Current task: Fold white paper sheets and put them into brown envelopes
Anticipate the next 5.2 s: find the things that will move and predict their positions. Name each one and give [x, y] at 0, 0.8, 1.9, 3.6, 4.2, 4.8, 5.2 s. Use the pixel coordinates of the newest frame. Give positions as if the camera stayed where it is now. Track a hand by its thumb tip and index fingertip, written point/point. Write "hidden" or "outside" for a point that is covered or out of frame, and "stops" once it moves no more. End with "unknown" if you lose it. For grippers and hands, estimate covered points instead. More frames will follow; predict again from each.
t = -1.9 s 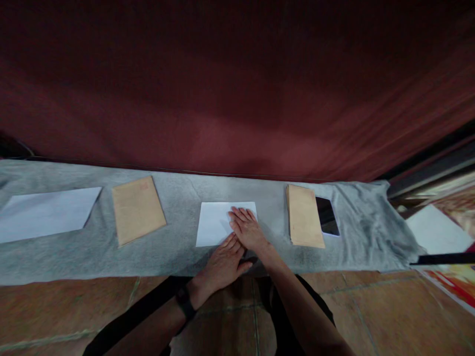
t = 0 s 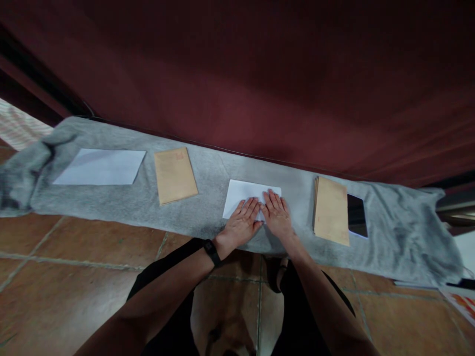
folded white paper sheet: [252, 203] [255, 202] [254, 202] [252, 202] [256, 191] [262, 191] [263, 193]
left hand: [261, 223]/[260, 206] [243, 199]/[237, 184] [244, 196]/[236, 182] unknown
right hand: [264, 207]/[265, 194] [276, 206]/[281, 194] [274, 209]/[280, 196] [274, 205]/[281, 193] [279, 202]/[288, 181] [274, 205]/[265, 198] [275, 203]/[273, 200]

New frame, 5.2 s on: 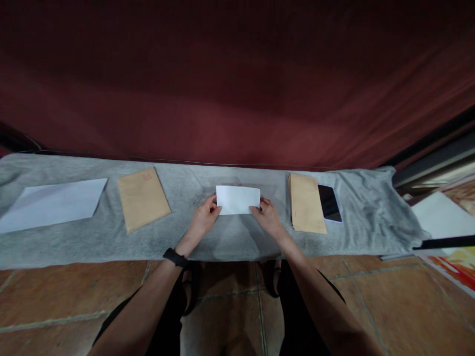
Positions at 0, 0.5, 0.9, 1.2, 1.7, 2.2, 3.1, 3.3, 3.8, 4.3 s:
left hand: [220, 208]/[220, 198] [221, 211]/[218, 196] [226, 210]/[226, 199] [237, 221]/[238, 207] [230, 216]/[224, 201] [242, 213]/[242, 199] [236, 210]/[235, 197] [233, 212]/[235, 196] [237, 210]/[235, 195] [233, 207]/[226, 193]
right hand: [252, 207]/[250, 204] [255, 211]/[257, 209] [249, 210]/[250, 196] [236, 216]/[238, 202] [245, 215]/[251, 200] [250, 212]/[252, 200] [238, 207]/[239, 196] [234, 206]/[236, 196] [239, 206]/[243, 194] [246, 207]/[253, 193]

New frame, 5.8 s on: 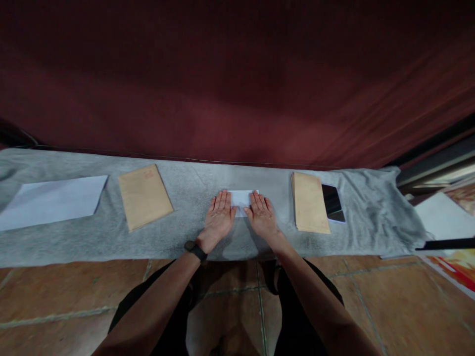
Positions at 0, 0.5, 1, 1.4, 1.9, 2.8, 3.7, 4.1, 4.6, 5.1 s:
left hand: [233, 209]/[229, 194] [231, 208]/[225, 194] [239, 215]/[238, 199] [240, 221]/[237, 204] [230, 206]/[228, 195] [229, 195]/[233, 189] [225, 212]/[225, 199] [245, 216]/[240, 199] [241, 214]/[234, 198] [231, 211]/[224, 197]
right hand: [246, 209]/[251, 195] [252, 209]/[259, 195] [249, 213]/[250, 198] [248, 219]/[252, 202] [250, 217]/[257, 201] [253, 202]/[251, 206] [237, 214]/[236, 202] [243, 218]/[239, 204] [249, 219]/[251, 204] [256, 219]/[258, 204]

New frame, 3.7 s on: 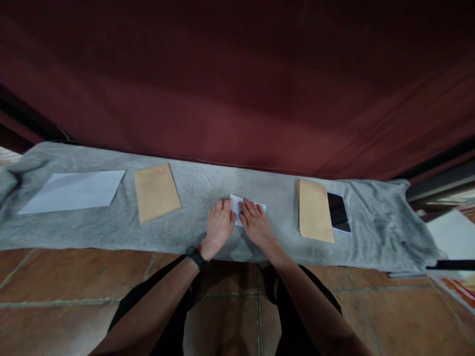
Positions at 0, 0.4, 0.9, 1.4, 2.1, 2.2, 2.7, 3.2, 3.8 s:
brown envelope: [157, 193] [157, 193] [157, 193] [157, 193] [157, 193] [157, 193] [156, 190] [186, 190] [224, 189]
left hand: [230, 213]/[231, 200] [250, 218]/[246, 202] [246, 215]/[239, 200] [237, 212]/[230, 198] [232, 217]/[231, 202] [228, 215]/[226, 201] [161, 203]/[137, 196] unknown
right hand: [242, 215]/[241, 203] [247, 220]/[244, 206] [253, 221]/[256, 206] [260, 222]/[263, 208] [245, 223]/[248, 208] [245, 223]/[248, 207] [245, 223]/[248, 208] [245, 221]/[248, 208] [243, 212]/[240, 206]

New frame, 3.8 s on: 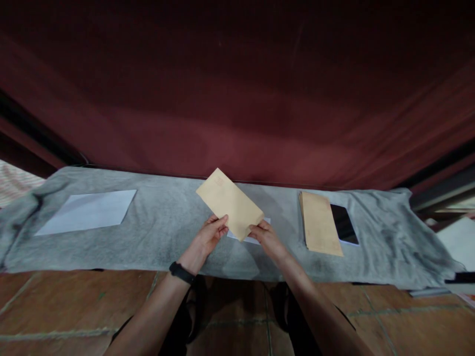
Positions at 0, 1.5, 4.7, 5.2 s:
brown envelope: [230, 204] [238, 232] [246, 241] [242, 242]
left hand: [231, 219]/[226, 217] [251, 249]/[259, 218] [231, 254]/[239, 221] [226, 256]/[234, 221]
right hand: [249, 226]/[246, 220] [259, 229]/[258, 220] unknown

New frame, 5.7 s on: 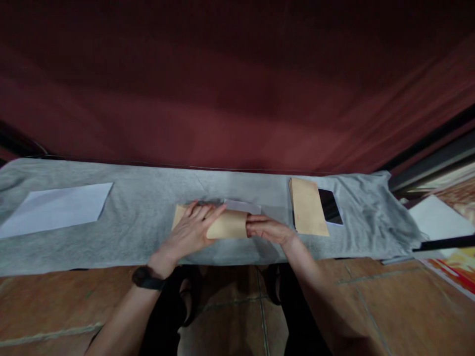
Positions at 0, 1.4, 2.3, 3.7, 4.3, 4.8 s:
folded white paper sheet: [243, 208] [251, 200] [246, 210] hidden hidden hidden
brown envelope: [211, 222] [194, 214] [208, 214] [235, 192] [237, 208] [238, 209]
left hand: [216, 235]/[224, 206] [201, 229]/[200, 195] [216, 229]/[215, 195] [224, 206]/[207, 185] [232, 224]/[228, 208] [237, 217]/[238, 205]
right hand: [250, 215]/[245, 214] [270, 197]/[269, 196] [252, 208]/[250, 211] [257, 207]/[256, 205] [262, 208]/[258, 203] [239, 226]/[236, 211]

